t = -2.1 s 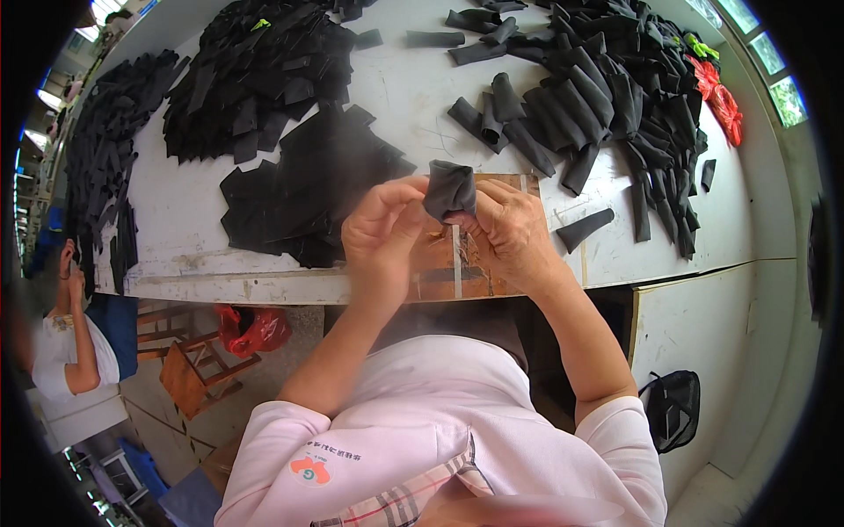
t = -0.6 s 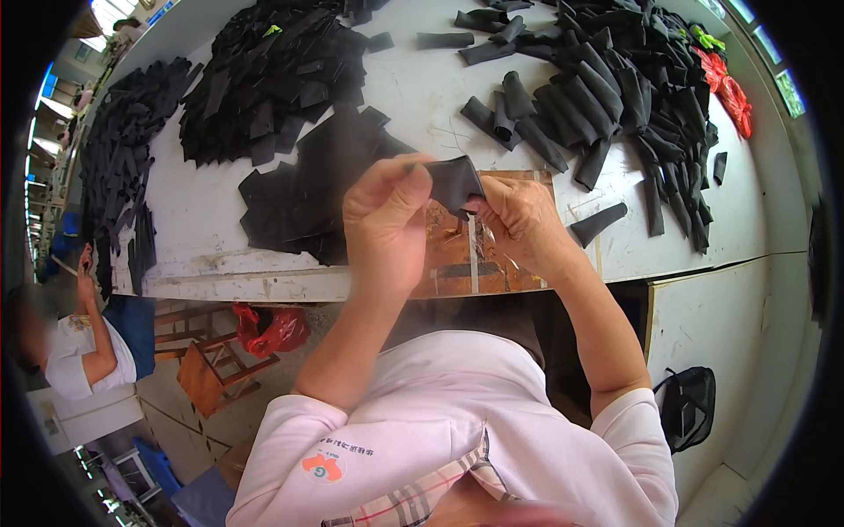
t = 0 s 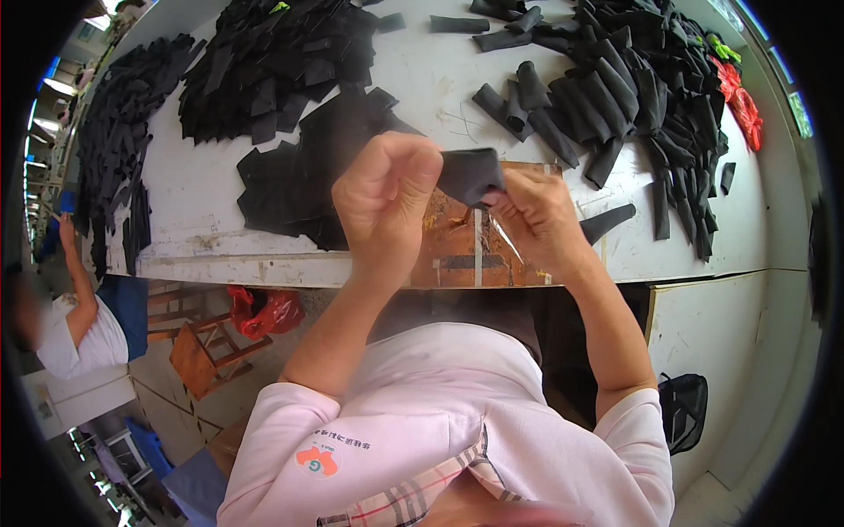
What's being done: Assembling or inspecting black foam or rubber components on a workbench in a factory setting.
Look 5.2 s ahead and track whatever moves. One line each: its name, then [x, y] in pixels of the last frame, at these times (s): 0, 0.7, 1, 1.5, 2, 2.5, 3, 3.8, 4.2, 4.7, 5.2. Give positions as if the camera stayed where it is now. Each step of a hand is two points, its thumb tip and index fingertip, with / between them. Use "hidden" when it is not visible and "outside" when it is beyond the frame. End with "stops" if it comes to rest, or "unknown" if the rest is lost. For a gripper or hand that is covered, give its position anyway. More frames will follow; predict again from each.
black fabric sleeve: [470, 175] [577, 76] hidden hidden hidden hidden hidden hidden hidden hidden hidden
black fabric sleeve: hidden hidden hidden [527, 192] [535, 188] [528, 199] [504, 265] [494, 268] [481, 254] [514, 254] [502, 248]
left hand: [438, 157]/[438, 153] [426, 180]/[410, 165] [420, 169]/[417, 164] [408, 219]/[392, 195] [427, 252]/[423, 238] [477, 295]/[476, 282] [461, 280]/[467, 259] [480, 280]/[477, 274] [476, 276]/[473, 277] [505, 284]/[505, 289] [515, 278]/[513, 280]
right hand: [491, 192]/[503, 194] [579, 81]/[579, 76] [604, 44]/[595, 36] [513, 232]/[509, 231] [547, 175]/[570, 180] [532, 176]/[546, 169] [530, 215]/[515, 222] [513, 218]/[508, 221] [488, 219]/[483, 221] [496, 223]/[486, 212] [495, 218]/[493, 223]

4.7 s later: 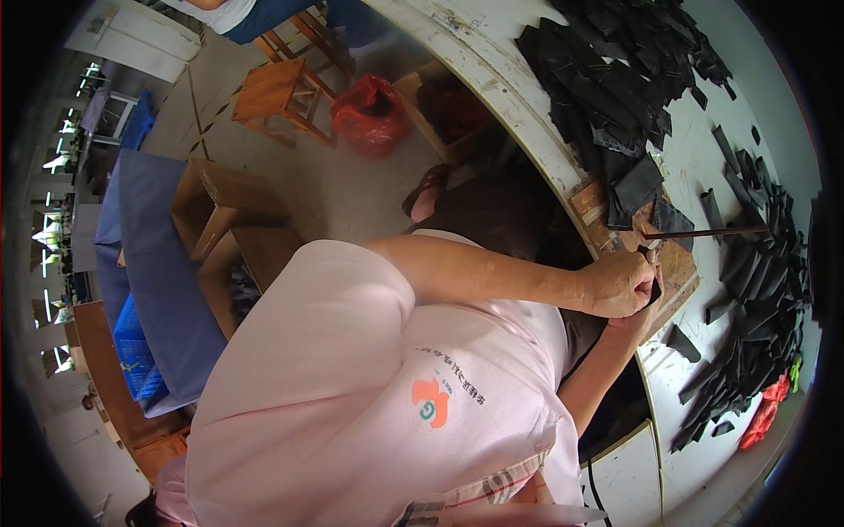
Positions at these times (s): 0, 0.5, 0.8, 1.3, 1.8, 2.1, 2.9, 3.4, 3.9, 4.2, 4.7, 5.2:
black fabric sleeve: [653, 290] [651, 278] [645, 278] [636, 270] [635, 257] [633, 257] [632, 255] [635, 259] [640, 264] [638, 268] [674, 268] [669, 270]
left hand: [641, 298]/[635, 301] [642, 303]/[635, 304] [630, 307]/[625, 308] [631, 274]/[632, 277] [620, 255]/[615, 251] [617, 253]/[618, 240] [622, 260]/[620, 242] [619, 221]/[625, 230] [638, 252]/[635, 254] [636, 258]/[634, 258] [668, 277]/[664, 273] [669, 268]/[671, 258]
right hand: [652, 263]/[651, 251] [659, 259]/[653, 260] [656, 253]/[650, 254] [647, 252]/[642, 255] [661, 249]/[656, 254] [653, 244]/[651, 252] [653, 241]/[650, 249] [662, 243]/[656, 248] [662, 248]/[654, 250] [652, 245]/[642, 245] [660, 273]/[672, 268] [664, 275]/[663, 274]

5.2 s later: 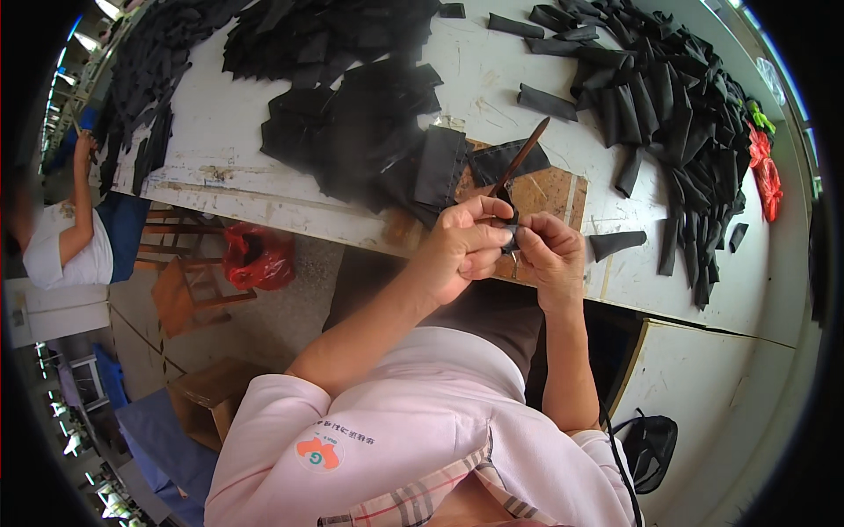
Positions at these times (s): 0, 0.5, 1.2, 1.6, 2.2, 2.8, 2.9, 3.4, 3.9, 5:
black fabric sleeve: [509, 233] [519, 241] [527, 119] [554, 160] [516, 153] [531, 147] [524, 143] [534, 157] [536, 153] [520, 141]
left hand: [504, 235]/[505, 218] [503, 240]/[515, 211] [497, 94]/[530, 81] [520, 155]/[522, 125] [497, 157]/[504, 132] [507, 159]/[514, 145] [535, 164]/[540, 145] [541, 188]/[537, 180] [544, 160]/[552, 168] [472, 120]/[493, 122]
right hand: [519, 231]/[518, 231] [526, 216]/[520, 224] [564, 104]/[550, 142] [537, 121]/[527, 155] [527, 144]/[516, 175] [505, 192]/[517, 189] [504, 189]/[513, 182] [498, 192]/[500, 207] [496, 198]/[493, 199] [488, 196]/[511, 206]

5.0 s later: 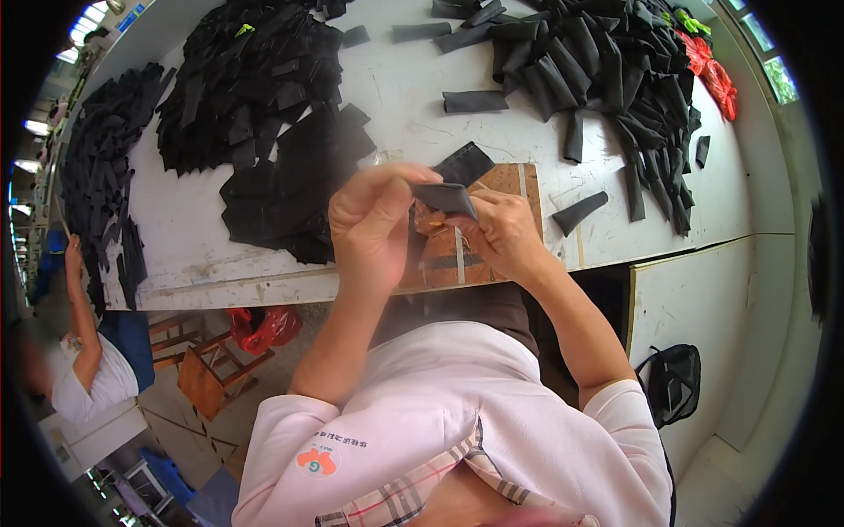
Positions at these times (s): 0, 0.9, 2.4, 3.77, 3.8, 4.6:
black fabric sleeve: [446, 199] hidden [475, 71] stops
black fabric sleeve: [464, 163] [418, 259] [472, 219] [441, 234] [442, 234] [454, 200]
left hand: [400, 186]/[419, 177] [443, 292]/[436, 251] [429, 254]/[430, 244] [454, 249]/[454, 232] [451, 247]/[452, 230] [425, 187]/[449, 172]
right hand: [442, 228]/[466, 226] [436, 258]/[438, 252] [441, 258]/[444, 240] [465, 234]/[476, 233] [464, 231]/[477, 229] [462, 177]/[465, 207]

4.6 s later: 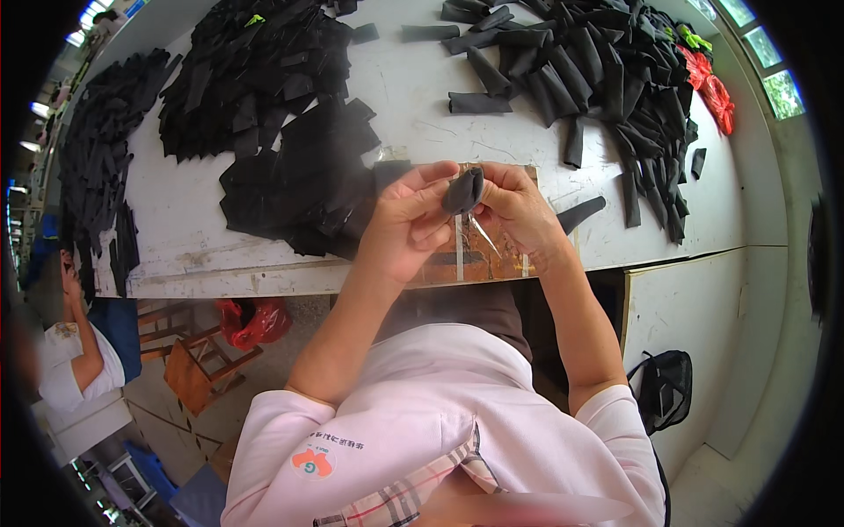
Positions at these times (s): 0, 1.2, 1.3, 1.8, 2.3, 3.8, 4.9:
black fabric sleeve: [463, 191] [476, 190] [486, 198] [476, 197] [457, 178] hidden hidden
black fabric sleeve: [390, 175] [390, 175] [390, 175] hidden hidden [399, 200] [402, 202]
left hand: [433, 179]/[457, 166] [499, 195]/[497, 172] [491, 190]/[490, 177] [455, 172]/[473, 168] [426, 152]/[440, 156] [382, 262]/[372, 239] [375, 241]/[379, 236]
right hand: [468, 172]/[469, 202] [453, 219]/[460, 209] [454, 216]/[464, 202] [447, 220]/[469, 214] [444, 209]/[465, 216] [397, 202]/[391, 210] [404, 209]/[399, 209]

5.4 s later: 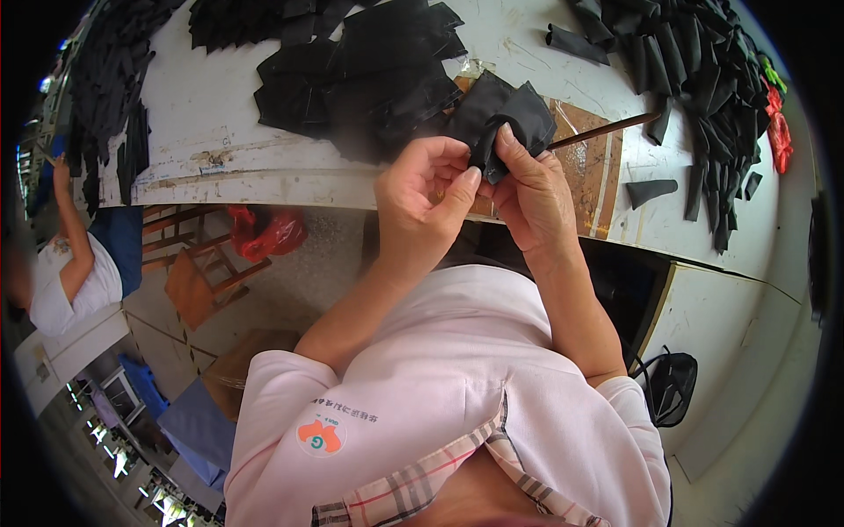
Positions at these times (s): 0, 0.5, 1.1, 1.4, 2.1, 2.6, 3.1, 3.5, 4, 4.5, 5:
black fabric sleeve: [520, 124] [522, 118] [485, 126] [486, 125] [504, 148] [548, 188] [571, 188] [620, 132] [579, 115] [595, 128] [576, 116]
left hand: [473, 169]/[466, 149] [461, 161]/[459, 145] [473, 163]/[469, 163] [473, 145]/[468, 140] [482, 153]/[481, 131] [544, 190]/[556, 163] [560, 181]/[553, 145] [618, 104]/[634, 85] [550, 88]/[605, 80] [587, 126]/[595, 102] [610, 142]/[616, 130]
right hand: [506, 127]/[494, 131] [500, 126]/[489, 129] [479, 177]/[484, 168] [500, 153]/[501, 145] [518, 162]/[519, 175] [577, 181]/[575, 193] [599, 178]/[584, 187] [659, 107]/[629, 129] [616, 83]/[592, 115] [600, 105]/[579, 119] [563, 154]/[570, 156]

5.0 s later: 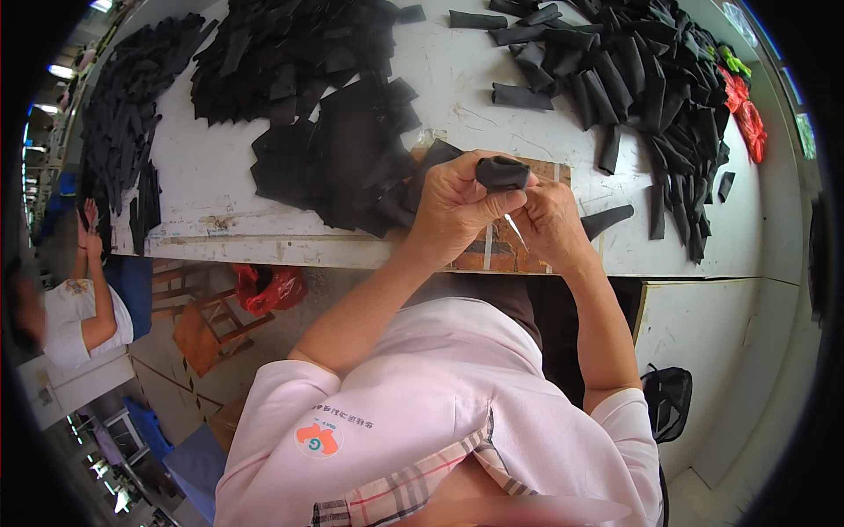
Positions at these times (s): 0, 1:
black fabric sleeve: [502, 173] [483, 183]
left hand: [520, 193]/[527, 180] [445, 167]/[468, 157]
right hand: [502, 205]/[510, 206] [481, 213]/[502, 205]

